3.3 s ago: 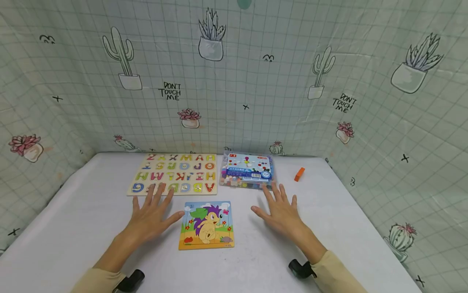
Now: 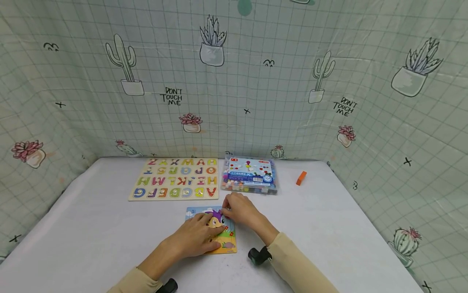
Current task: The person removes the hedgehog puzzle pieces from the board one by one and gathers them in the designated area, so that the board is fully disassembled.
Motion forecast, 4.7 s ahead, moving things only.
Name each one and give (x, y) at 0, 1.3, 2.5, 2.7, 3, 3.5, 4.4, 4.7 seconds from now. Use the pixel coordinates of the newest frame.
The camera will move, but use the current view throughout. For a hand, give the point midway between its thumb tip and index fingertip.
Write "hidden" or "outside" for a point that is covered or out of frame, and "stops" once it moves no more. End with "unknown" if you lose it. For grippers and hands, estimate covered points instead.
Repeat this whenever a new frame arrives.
sky and pink butterfly puzzle piece: hidden (227, 212) (284, 212) (295, 213) (304, 213) (306, 214) stops
right hand: (225, 209) (227, 205) (284, 203) (295, 204) (305, 205) (306, 206) (298, 204) (281, 200)

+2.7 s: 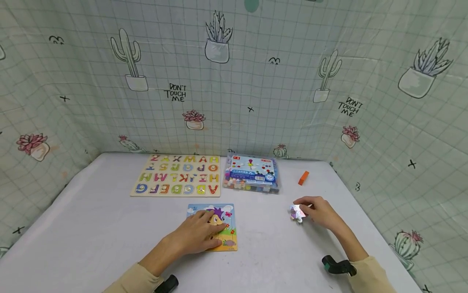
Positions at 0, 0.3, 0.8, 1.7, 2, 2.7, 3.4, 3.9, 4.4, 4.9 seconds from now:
sky and pink butterfly puzzle piece: (298, 212) (307, 213) (308, 214) stops
right hand: (297, 203) (307, 205) (308, 206) (300, 204) (283, 200) (246, 207) (227, 210) (223, 213) (221, 212) (221, 210)

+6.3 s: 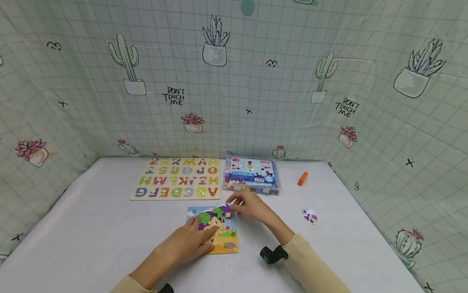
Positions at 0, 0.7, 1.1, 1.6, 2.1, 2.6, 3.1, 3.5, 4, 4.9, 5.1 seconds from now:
purple spines and green leaves puzzle piece: (223, 212) (266, 214) (282, 215) (288, 216) stops
right hand: (230, 205) (272, 208) (288, 209) (294, 210) (295, 211) (294, 212) (283, 209) (258, 208) (224, 210) (200, 214) (200, 214)

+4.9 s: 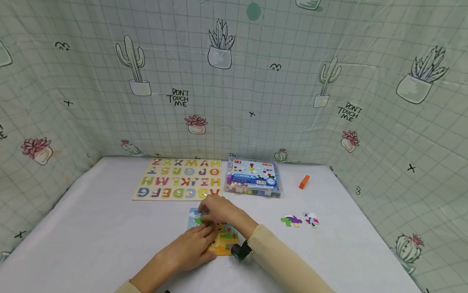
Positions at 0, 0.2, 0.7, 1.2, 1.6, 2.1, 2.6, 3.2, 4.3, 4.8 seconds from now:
blue sky and treetop puzzle piece: (196, 217) (196, 217) (196, 217) (198, 215) (199, 214) (201, 214) (219, 211) (247, 214) (271, 218) (272, 218)
right hand: (202, 215) (202, 215) (203, 214) (203, 210) (206, 210) (208, 207) (222, 204) (249, 207) (271, 209) (273, 210)

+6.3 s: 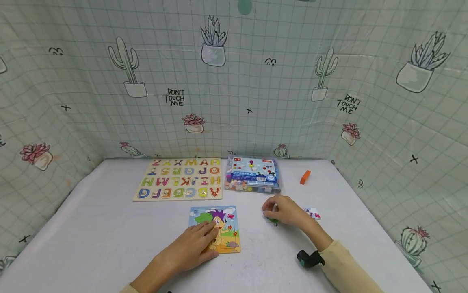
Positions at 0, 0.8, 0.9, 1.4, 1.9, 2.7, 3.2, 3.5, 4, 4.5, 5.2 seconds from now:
hedgehog snout and flower puzzle piece: (229, 230) (229, 230) (229, 230) (229, 230) (229, 230) (229, 230) (229, 230) (227, 228) (227, 228) (227, 228) (238, 222)
right hand: (265, 211) (234, 225) (231, 224) (226, 224) (225, 224) (225, 223) (225, 223) (227, 220) (227, 222) (227, 222) (240, 215)

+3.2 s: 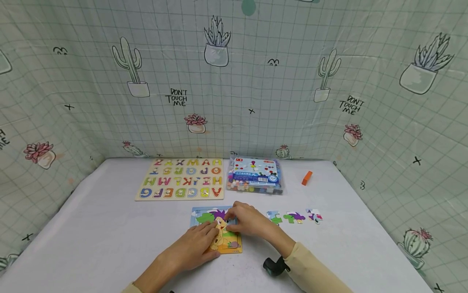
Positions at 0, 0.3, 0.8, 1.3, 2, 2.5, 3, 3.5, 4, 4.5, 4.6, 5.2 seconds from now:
hedgehog snout and flower puzzle piece: (227, 229) (229, 228) (229, 228) (229, 228) (240, 222) (287, 224) (316, 229) (319, 230) stops
right hand: (227, 223) (228, 221) (229, 222) (229, 222) (242, 215) (287, 217) (314, 222) (317, 223) (307, 217) (252, 215) (242, 217) (218, 220)

